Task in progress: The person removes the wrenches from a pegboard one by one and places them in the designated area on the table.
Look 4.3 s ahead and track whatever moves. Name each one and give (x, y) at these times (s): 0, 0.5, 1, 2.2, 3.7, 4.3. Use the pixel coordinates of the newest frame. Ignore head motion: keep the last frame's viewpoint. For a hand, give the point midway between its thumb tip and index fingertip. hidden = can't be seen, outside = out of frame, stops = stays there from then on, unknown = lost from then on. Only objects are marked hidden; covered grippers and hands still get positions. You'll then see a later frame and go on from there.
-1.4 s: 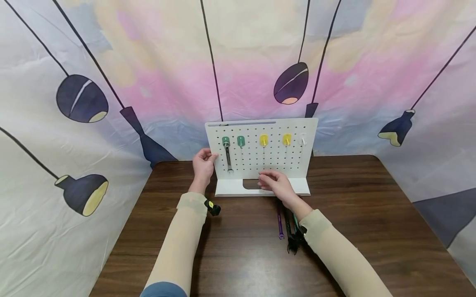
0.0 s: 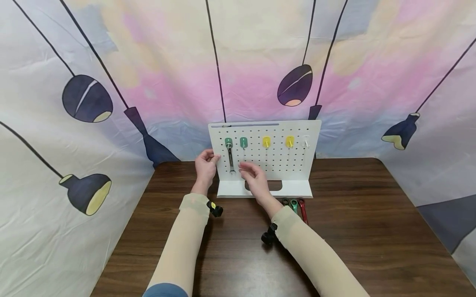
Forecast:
silver combination wrench: (231, 158) (231, 158) (231, 158) (226, 159) (231, 169) (231, 170)
right hand: (235, 168) (229, 165) (225, 162) (222, 159) (224, 169) (224, 170)

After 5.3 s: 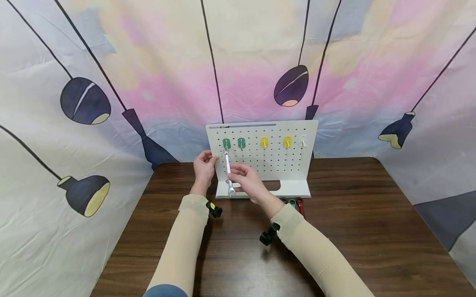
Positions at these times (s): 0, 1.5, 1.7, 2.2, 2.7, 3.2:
silver combination wrench: (229, 172) (262, 192) (276, 200) (307, 213) (317, 220) (318, 224)
right hand: (222, 170) (255, 189) (269, 196) (299, 209) (309, 217) (310, 221)

